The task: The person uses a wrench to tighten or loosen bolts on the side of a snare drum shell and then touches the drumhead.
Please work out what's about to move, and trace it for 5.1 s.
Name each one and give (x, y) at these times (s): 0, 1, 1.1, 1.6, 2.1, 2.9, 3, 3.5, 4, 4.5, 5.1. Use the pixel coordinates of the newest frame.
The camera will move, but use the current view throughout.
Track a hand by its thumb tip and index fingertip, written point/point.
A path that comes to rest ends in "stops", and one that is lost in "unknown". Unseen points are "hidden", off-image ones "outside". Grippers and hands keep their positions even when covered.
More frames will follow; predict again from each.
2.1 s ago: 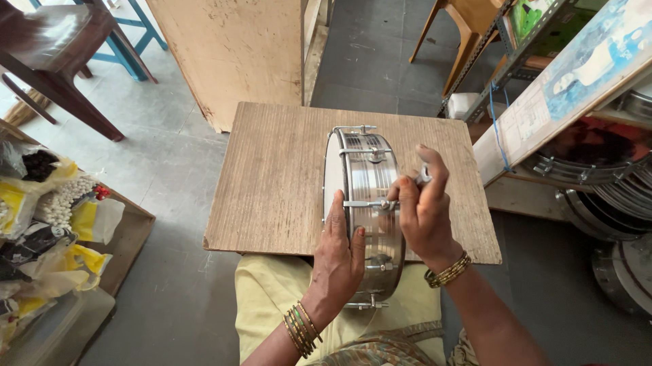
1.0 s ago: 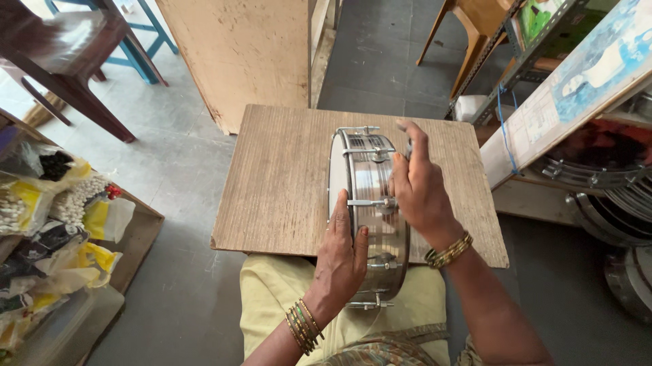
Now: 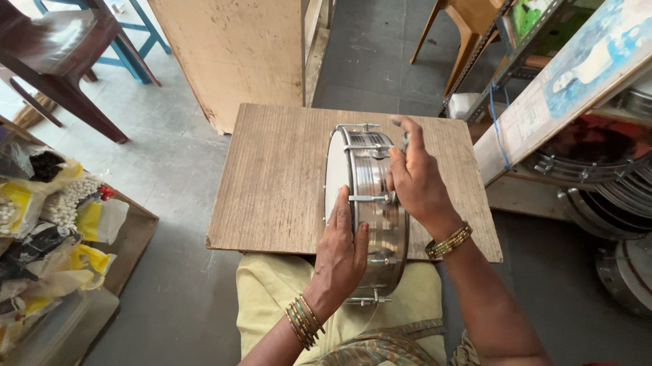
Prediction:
chrome snare drum with white head: (369, 211) (363, 213) (362, 209) (356, 226) (358, 249) (368, 239) (370, 236) (376, 237) (382, 239) (378, 236) (376, 239)
small steel wrench: (401, 155) (407, 157) (407, 154) (394, 163) (408, 215) (404, 197) (407, 184) (401, 151) (456, 191) (423, 179) (452, 187)
left hand: (362, 224)/(341, 187) (354, 232)/(333, 193) (354, 230)/(332, 192) (360, 169)/(326, 136) (353, 205)/(346, 177) (364, 222)/(352, 188) (367, 225)/(356, 190) (377, 219)/(368, 188) (381, 219)/(378, 190) (377, 231)/(373, 199) (375, 234)/(374, 202)
right hand: (392, 149)/(395, 118) (401, 150)/(404, 123) (399, 148)/(404, 120) (389, 154)/(396, 125) (402, 204)/(411, 175) (401, 189)/(417, 167) (398, 179)/(413, 152) (393, 144)/(390, 125) (453, 181)/(478, 155) (413, 172)/(423, 144) (444, 178)/(463, 151)

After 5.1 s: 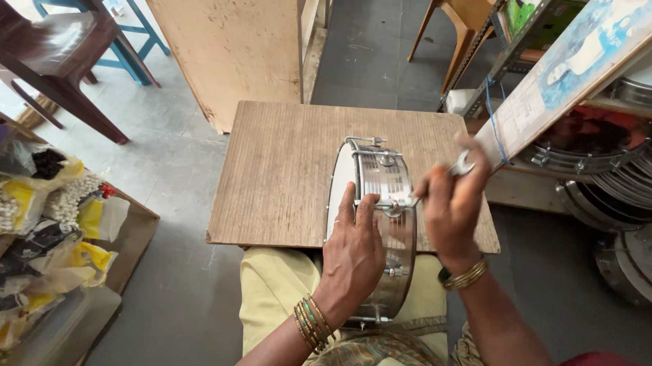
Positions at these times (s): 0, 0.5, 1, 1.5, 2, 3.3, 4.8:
chrome snare drum with white head: (373, 230) (376, 227) (378, 225) (377, 218) (371, 232) (360, 238) (374, 225)
small steel wrench: (445, 177) (420, 174) (470, 208) (439, 224) (422, 211) hidden (446, 237)
left hand: (372, 225)/(371, 194) (374, 222)/(371, 191) (371, 206)/(375, 177) (375, 204)/(373, 173) (379, 211)/(369, 183) (338, 164)/(319, 163) (384, 234)/(377, 226)
right hand: (438, 168)/(455, 141) (408, 164)/(421, 135) (452, 207)/(476, 184) (428, 220)/(443, 195) (417, 205)/(426, 179) (380, 252)/(377, 247) (443, 227)/(471, 214)

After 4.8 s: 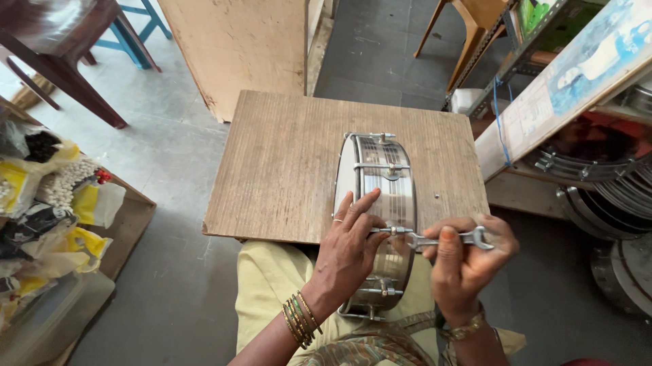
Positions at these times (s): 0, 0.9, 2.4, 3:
chrome snare drum with white head: (376, 224) (377, 227) (386, 208) (372, 198)
small steel wrench: (450, 240) (431, 201) hidden (393, 292)
left hand: (385, 234)/(379, 225) (391, 236)/(386, 227) (423, 267)/(435, 229) (397, 260)/(417, 235)
right hand: (447, 230)/(477, 218) (427, 189)/(436, 171) (382, 248)/(377, 245) (404, 267)/(402, 258)

